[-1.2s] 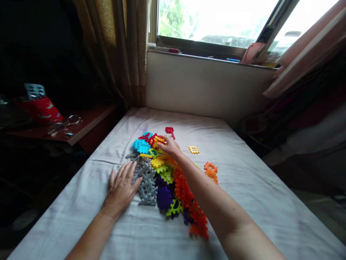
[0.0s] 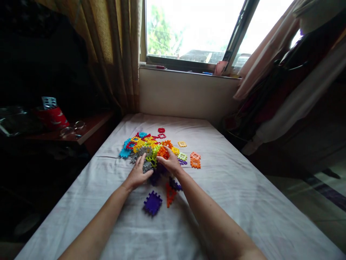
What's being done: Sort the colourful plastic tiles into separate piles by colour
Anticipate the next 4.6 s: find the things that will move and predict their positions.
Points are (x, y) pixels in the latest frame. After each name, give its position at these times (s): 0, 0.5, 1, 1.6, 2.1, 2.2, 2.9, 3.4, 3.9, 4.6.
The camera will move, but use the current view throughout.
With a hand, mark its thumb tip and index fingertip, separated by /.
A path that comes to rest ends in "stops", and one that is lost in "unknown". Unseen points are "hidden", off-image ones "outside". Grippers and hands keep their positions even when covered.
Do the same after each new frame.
heap of colourful plastic tiles: (153, 155) (152, 159) (152, 157) (146, 170) (144, 168) (144, 168) (144, 160) (145, 152) (146, 156) (147, 163)
left hand: (151, 170)/(145, 154) (149, 197)/(146, 166) (149, 160)/(142, 145) (137, 139)/(138, 138) (128, 194)/(127, 164) (132, 199)/(131, 168) (150, 177)/(147, 157) (153, 181)/(149, 164) (127, 143)/(119, 138) (146, 142)/(143, 136)
right hand: (155, 158)/(160, 145) (178, 149)/(176, 147) (170, 151)/(174, 148) (139, 147)/(143, 137) (165, 198)/(162, 167) (161, 196)/(160, 166) (159, 147)/(162, 140) (158, 179)/(157, 164) (180, 145)/(185, 141) (147, 136)/(151, 134)

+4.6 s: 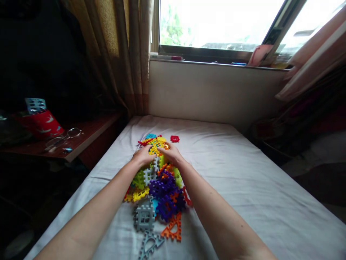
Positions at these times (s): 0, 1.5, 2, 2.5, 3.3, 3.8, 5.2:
heap of colourful plastic tiles: (157, 182) (153, 182) (154, 180) (157, 187) (158, 184) (162, 183) (160, 191)
left hand: (156, 155)/(153, 146) (153, 135)/(149, 132) (166, 139)/(156, 141) (177, 153)/(172, 148) (150, 237)/(151, 190) (150, 205)/(143, 184) (126, 201)/(132, 187)
right hand: (157, 148)/(163, 143) (192, 161)/(188, 159) (195, 160)/(191, 157) (195, 160)/(189, 157) (168, 238)/(168, 199) (182, 211)/(178, 195) (195, 196)/(190, 193)

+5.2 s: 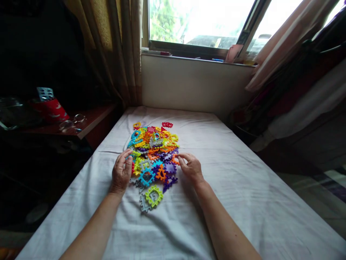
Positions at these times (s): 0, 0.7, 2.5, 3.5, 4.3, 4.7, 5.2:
solid purple square tile: (170, 168) (176, 159) (199, 161) (199, 161) hidden hidden hidden
purple triangle tile: (169, 183) (169, 183) (179, 174) (200, 160) hidden hidden hidden
purple plastic tile: hidden hidden (158, 168) (159, 174) (200, 160) stops
left hand: (130, 157)/(132, 152) (127, 157)/(129, 153) (126, 156)/(126, 152) (142, 172)/(141, 158) (140, 175)/(140, 161) (136, 167)/(135, 157) (134, 164)/(134, 158)
right hand: (178, 158)/(174, 157) (179, 166)/(179, 163) (185, 175)/(184, 174) (158, 182)/(158, 165) (201, 164)/(208, 158) (167, 171)/(169, 163) (159, 180)/(162, 167)

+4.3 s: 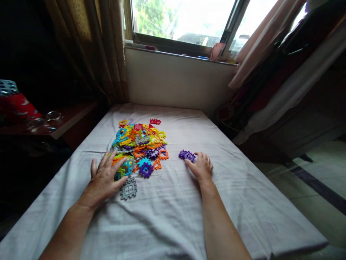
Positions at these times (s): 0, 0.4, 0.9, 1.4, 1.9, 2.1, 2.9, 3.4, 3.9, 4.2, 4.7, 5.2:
purple square frame tile: (146, 170) (146, 170) (146, 170) (201, 152) (185, 154) (183, 155) hidden hidden hidden hidden hidden hidden
small purple triangle tile: hidden hidden hidden hidden hidden hidden hidden hidden (162, 151) (162, 150) (182, 147) (187, 152)
orange square frame tile: (163, 155) (163, 155) (163, 155) (163, 155) (163, 155) (163, 155) (163, 155) (163, 155) (154, 166) stops
orange triangle tile: (157, 165) (157, 165) (157, 165) (157, 165) (157, 165) (157, 165) (157, 165) (157, 165) (145, 179) stops
left hand: (125, 174)/(125, 160) (121, 167)/(120, 157) (117, 163)/(118, 158) (113, 161)/(115, 158) stops
right hand: (188, 159)/(194, 154) (153, 169)/(155, 161) (145, 178)/(149, 165) (195, 155)/(198, 151) (183, 157)/(186, 150) (182, 159)/(181, 154) (177, 155)/(179, 150) (171, 154)/(171, 149) (151, 170)/(150, 169) (163, 155)/(165, 152) (186, 153)/(184, 151) (157, 158)/(158, 154)

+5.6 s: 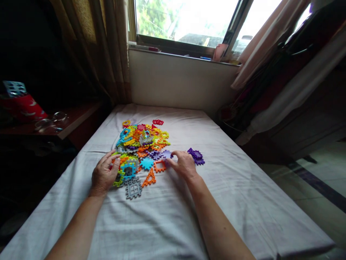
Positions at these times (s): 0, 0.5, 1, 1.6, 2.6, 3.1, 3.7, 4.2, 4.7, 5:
purple gear tile: (168, 155) (195, 153) (196, 154) hidden hidden hidden hidden hidden hidden hidden
solid purple tile: (156, 155) (156, 155) (154, 155) (179, 150) (191, 152) hidden hidden hidden hidden hidden
purple notched tile: hidden hidden hidden (150, 155) (152, 154) (194, 153) (194, 153) hidden hidden hidden
small purple tile: hidden hidden hidden hidden hidden hidden (149, 142) (159, 150) (194, 151) (193, 151)
left hand: (118, 159)/(120, 157) (117, 159)/(120, 157) (117, 159)/(119, 157) (117, 159)/(118, 157) (116, 159)/(118, 156) (116, 159)/(118, 157) (116, 159)/(118, 157) (116, 159)/(118, 156) (126, 149)/(127, 149) (132, 148)/(131, 148)
right hand: (169, 158)/(171, 155) (194, 154)/(197, 153) (157, 158)/(159, 155) (183, 151)/(181, 148) (155, 155)/(154, 155) (201, 151)/(200, 150) (148, 145)/(148, 145) (164, 147)/(162, 148) (200, 150)/(199, 148) (204, 151)/(201, 151)

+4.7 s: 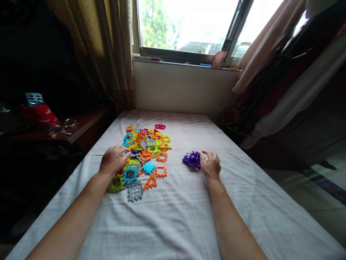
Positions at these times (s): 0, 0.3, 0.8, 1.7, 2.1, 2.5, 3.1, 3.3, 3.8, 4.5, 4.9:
purple gear tile: (135, 154) (134, 151) (135, 152) (179, 160) (185, 161) (186, 155) hidden hidden hidden hidden hidden
pile of purple tiles: (193, 160) (193, 160) (193, 160) (193, 160) (197, 158) (197, 154) (202, 134) stops
orange square frame tile: (161, 172) (161, 172) (161, 172) (161, 172) (161, 172) (161, 172) (161, 172) (161, 172) (161, 172) (183, 164) (184, 167)
lime green square frame tile: (116, 183) (116, 183) (116, 183) (116, 183) (116, 183) (111, 186) (104, 189) (105, 193) (105, 193) (105, 193) (119, 190)
left hand: (129, 152)/(129, 153) (134, 151)/(133, 152) (136, 152)/(133, 151) (173, 159)/(174, 161) (180, 163)/(178, 165) (142, 155)/(143, 152) (112, 153)/(113, 154) (112, 154)/(112, 154) (113, 154)/(114, 154) (99, 160)/(102, 158) (123, 164)/(123, 158)
right hand: (201, 154)/(200, 152) (205, 155)/(202, 155) (206, 155)/(202, 154) (204, 154)/(202, 152) (181, 163)/(188, 151) (180, 158)/(186, 149) (191, 136)/(195, 130) (191, 133)/(196, 127) (182, 144)/(182, 139) (180, 169)/(188, 163) (154, 185)/(150, 174)

